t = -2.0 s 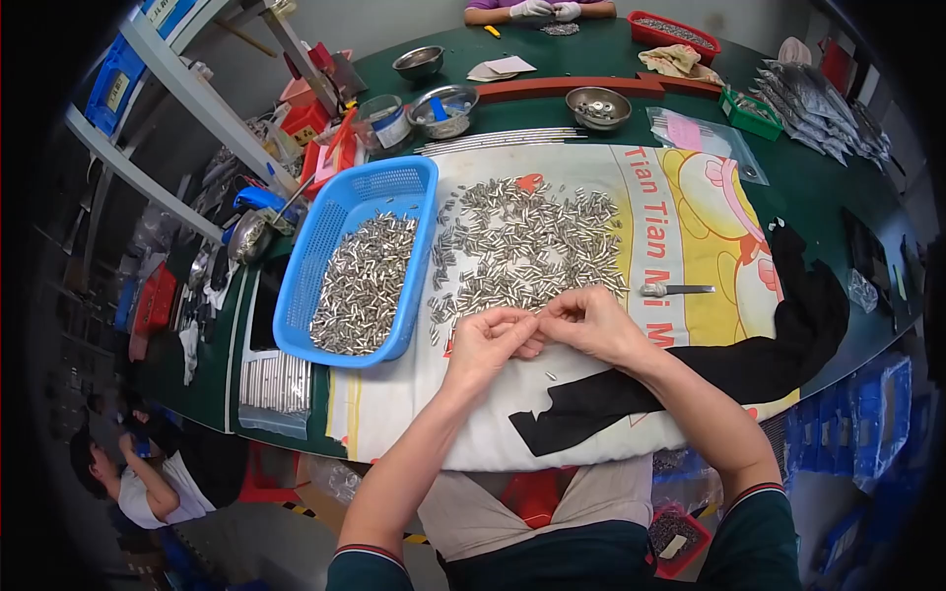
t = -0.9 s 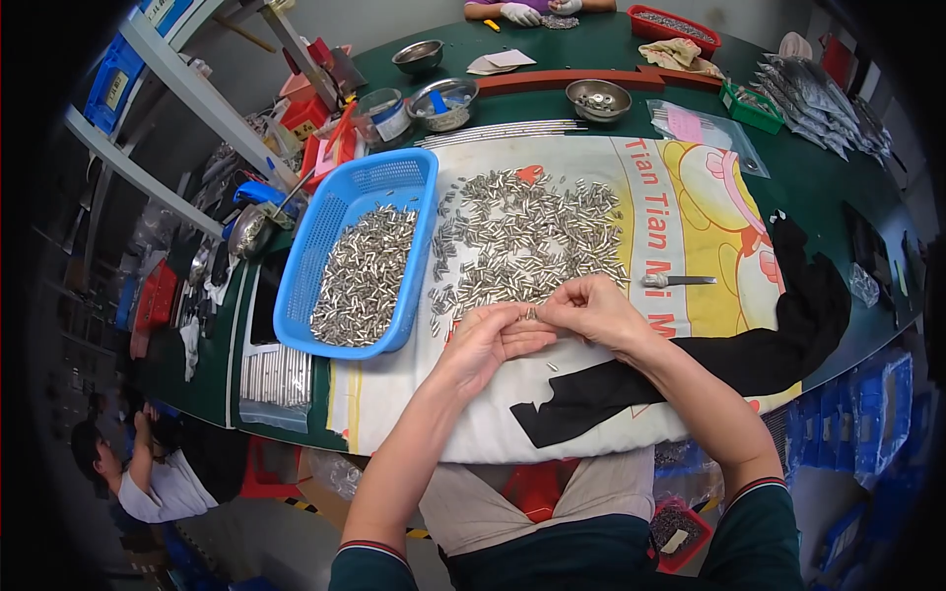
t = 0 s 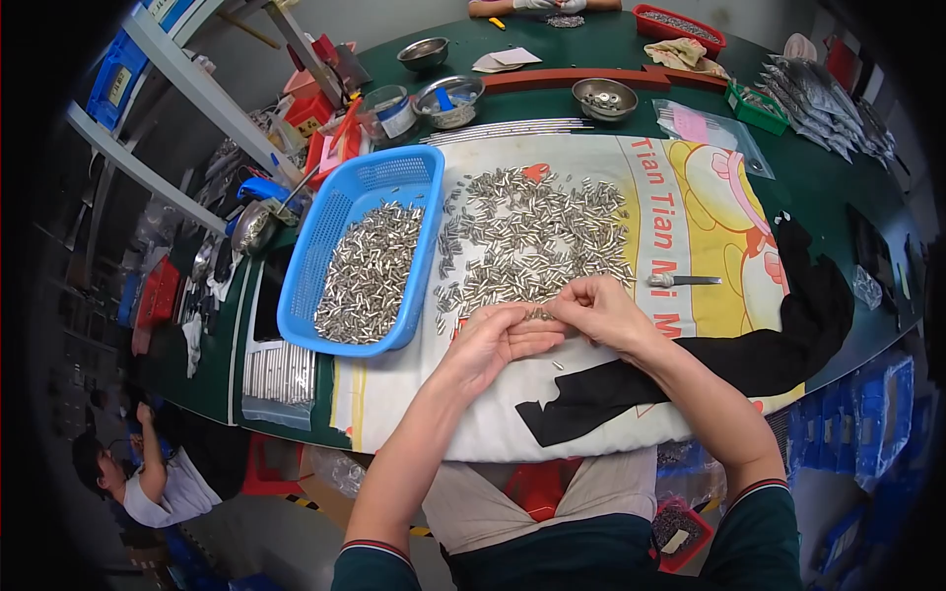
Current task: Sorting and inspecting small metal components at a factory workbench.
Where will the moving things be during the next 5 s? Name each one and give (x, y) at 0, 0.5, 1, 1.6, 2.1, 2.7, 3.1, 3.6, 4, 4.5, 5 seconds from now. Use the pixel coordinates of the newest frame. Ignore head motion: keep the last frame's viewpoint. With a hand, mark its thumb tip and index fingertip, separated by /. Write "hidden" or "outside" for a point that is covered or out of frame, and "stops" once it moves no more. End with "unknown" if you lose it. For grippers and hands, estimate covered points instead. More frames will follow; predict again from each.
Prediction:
left hand: (516, 307)/(543, 310) (521, 303)/(545, 313) (522, 305)/(543, 318) (441, 304)/(439, 292) (532, 333)/(530, 322) (510, 345)/(513, 338) (509, 346)/(512, 339) (504, 352)/(501, 346) (473, 357)/(472, 354) (493, 320)/(490, 321) (516, 317)/(517, 311)
right hand: (545, 308)/(550, 320) (539, 310)/(550, 322) (552, 284)/(559, 303) (558, 289)/(553, 285) (564, 310)/(570, 306) (575, 317)/(571, 311) (569, 338)/(568, 331) (549, 336)/(554, 334) (520, 345)/(525, 340) (531, 337)/(540, 335) (558, 324)/(561, 321)

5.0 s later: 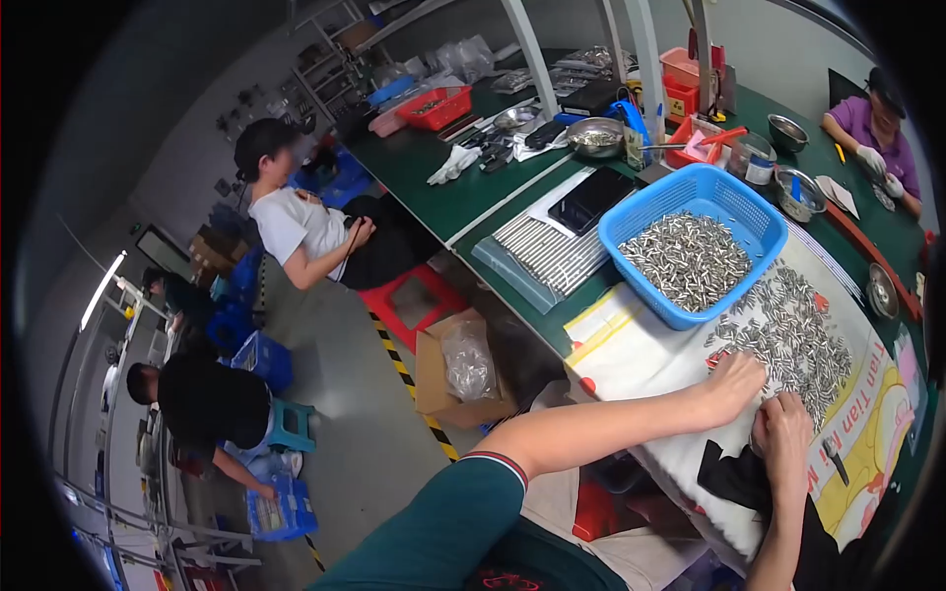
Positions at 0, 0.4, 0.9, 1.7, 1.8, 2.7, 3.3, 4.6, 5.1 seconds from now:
left hand: (737, 387)/(741, 384) (740, 388)/(745, 386) (738, 396)/(739, 390) (734, 405)/(730, 397) (747, 401)/(749, 393) (769, 389)/(781, 382) (764, 388)/(776, 379) (763, 386)/(765, 397) (761, 385)/(764, 397)
right hand: (761, 417)/(765, 417) (769, 423)/(773, 421) (771, 422)/(775, 422) (769, 429)/(771, 428) (774, 433)/(775, 428) (779, 401)/(788, 388) (777, 399)/(784, 386) (775, 398)/(764, 409) (774, 399)/(763, 407)

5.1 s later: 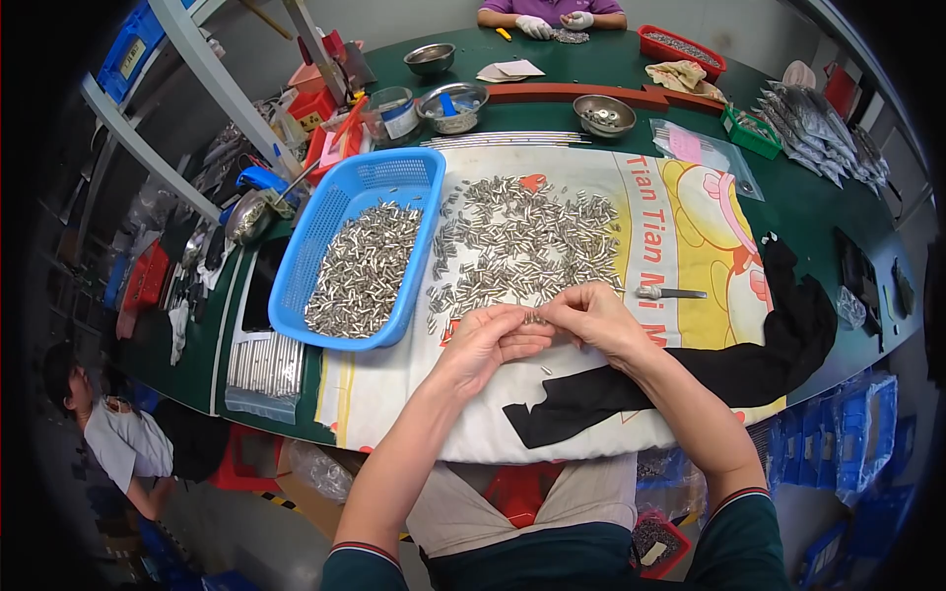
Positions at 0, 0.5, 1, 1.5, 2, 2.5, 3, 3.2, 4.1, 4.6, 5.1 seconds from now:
left hand: (516, 311)/(531, 314) (511, 311)/(532, 316) (511, 313)/(533, 316) (512, 310)/(534, 319) (373, 272)/(369, 263) (524, 335)/(525, 326) (508, 325)/(507, 320) (500, 315)/(497, 310) (506, 319)/(507, 313) (494, 306)/(493, 300) (506, 302)/(504, 300)
right hand: (540, 311)/(538, 323) (535, 313)/(542, 327) (533, 312)/(548, 328) (528, 315)/(548, 327) (555, 310)/(561, 306) (545, 341)/(555, 334) (556, 316)/(559, 310) (544, 318)/(538, 306) (532, 343)/(534, 339) (563, 326)/(566, 322) (563, 324)/(565, 319)

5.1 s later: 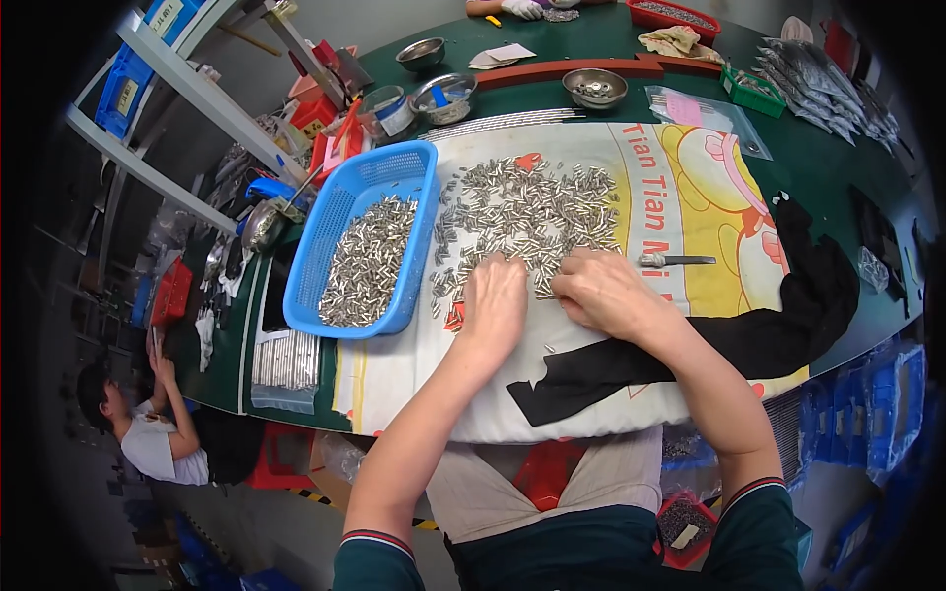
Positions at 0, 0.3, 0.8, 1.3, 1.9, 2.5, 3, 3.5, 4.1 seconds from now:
left hand: (509, 281)/(507, 279) (513, 301)/(514, 300) (511, 316)/(511, 310) (517, 292)/(522, 280) (516, 285)/(519, 269) (518, 289)/(521, 273) (520, 289)/(525, 272) (530, 293)/(537, 286) (525, 291)/(539, 295)
right hand: (566, 298)/(568, 293) (557, 306)/(561, 301) (553, 315)/(555, 310) (550, 295)/(554, 290) (533, 282)/(526, 268) (534, 287)/(529, 273) (534, 288)/(533, 274) (543, 304)/(546, 300) (539, 301)/(553, 311)

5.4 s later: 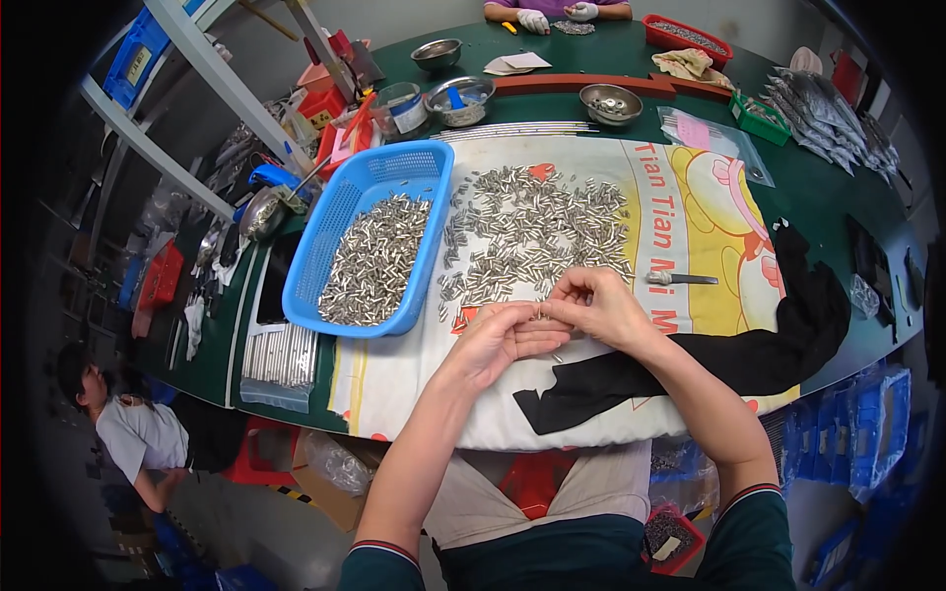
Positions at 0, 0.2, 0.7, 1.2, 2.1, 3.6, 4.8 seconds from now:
bunch of small metal pins: (541, 312) (540, 313) (537, 308) (532, 311) (523, 306) hidden hidden
left hand: (526, 305)/(550, 313) (526, 306)/(550, 313) (521, 305)/(547, 304) (517, 304)/(545, 301) (509, 294)/(527, 307) (525, 305)/(530, 297) (521, 311)/(530, 300)
right hand: (541, 306)/(554, 307) (544, 306)/(554, 306) (550, 313)/(547, 297) (545, 313)/(539, 302) (548, 305)/(547, 296) (565, 303)/(565, 295) (568, 293)/(573, 292)

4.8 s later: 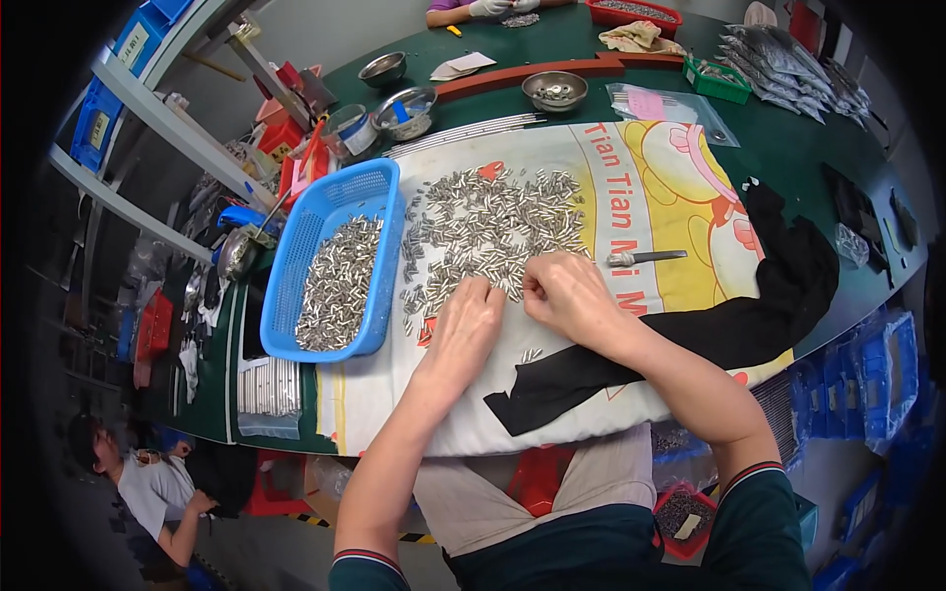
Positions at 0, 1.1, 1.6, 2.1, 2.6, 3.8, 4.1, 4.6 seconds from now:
left hand: (486, 312)/(493, 300) (490, 334)/(492, 329) (488, 337)/(493, 328) (485, 339)/(492, 330) (486, 337)/(490, 333) (488, 295)/(491, 282) (492, 296)/(501, 284) (494, 297)/(507, 298)
right hand: (528, 288)/(533, 286) (550, 305)/(546, 299) (558, 276)/(557, 273) (576, 272)/(573, 268) (553, 282)/(554, 282) (505, 294)/(504, 280) (505, 297)/(511, 286) (510, 298)/(514, 306)

